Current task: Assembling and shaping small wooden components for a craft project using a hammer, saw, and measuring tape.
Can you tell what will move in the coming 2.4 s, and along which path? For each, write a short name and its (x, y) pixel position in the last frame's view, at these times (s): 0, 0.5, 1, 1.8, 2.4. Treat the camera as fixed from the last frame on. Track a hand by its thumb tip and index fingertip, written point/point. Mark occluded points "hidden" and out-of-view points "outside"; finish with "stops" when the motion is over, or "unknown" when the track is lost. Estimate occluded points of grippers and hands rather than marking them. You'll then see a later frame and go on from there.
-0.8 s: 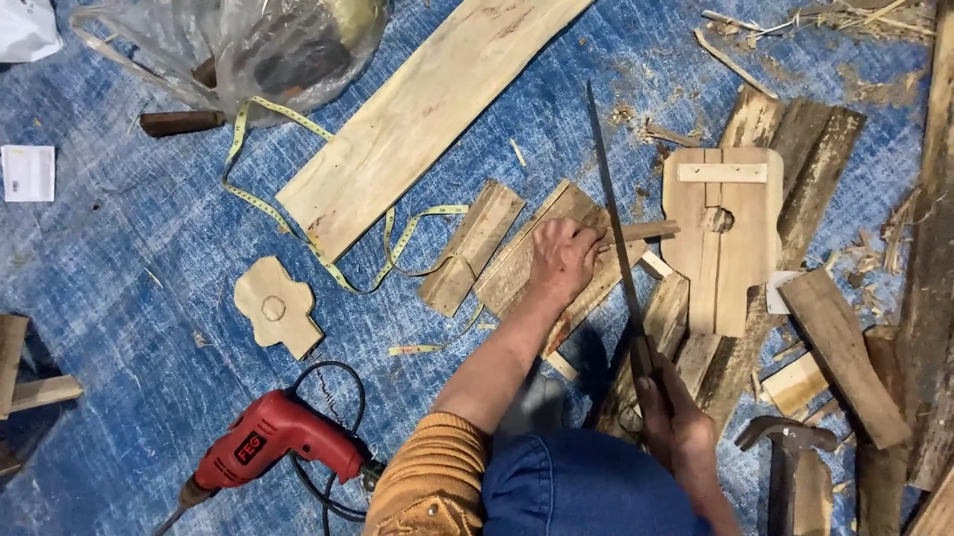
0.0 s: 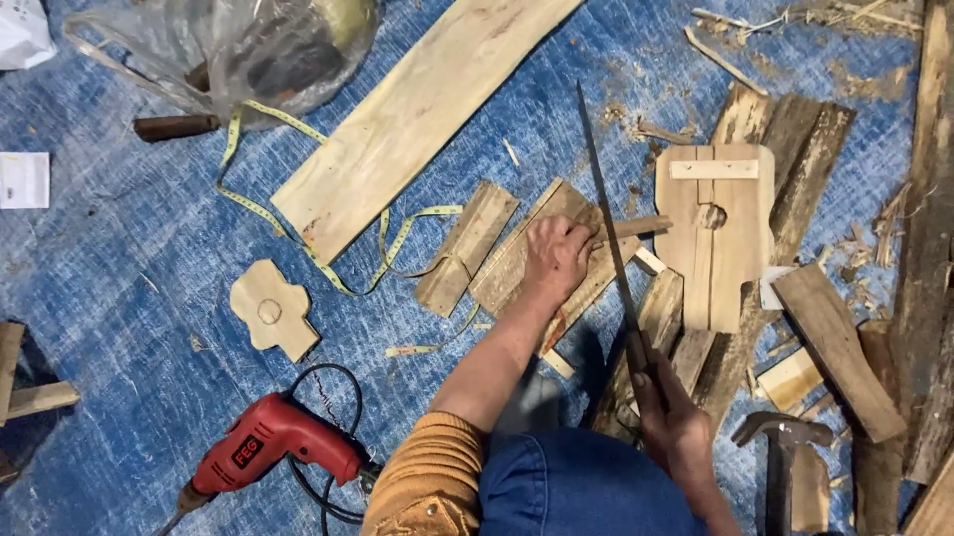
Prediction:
right hand: (644, 388)/(663, 358) (649, 391)/(666, 366) (658, 391)/(677, 356) (653, 383)/(672, 357) (648, 366)/(664, 339)

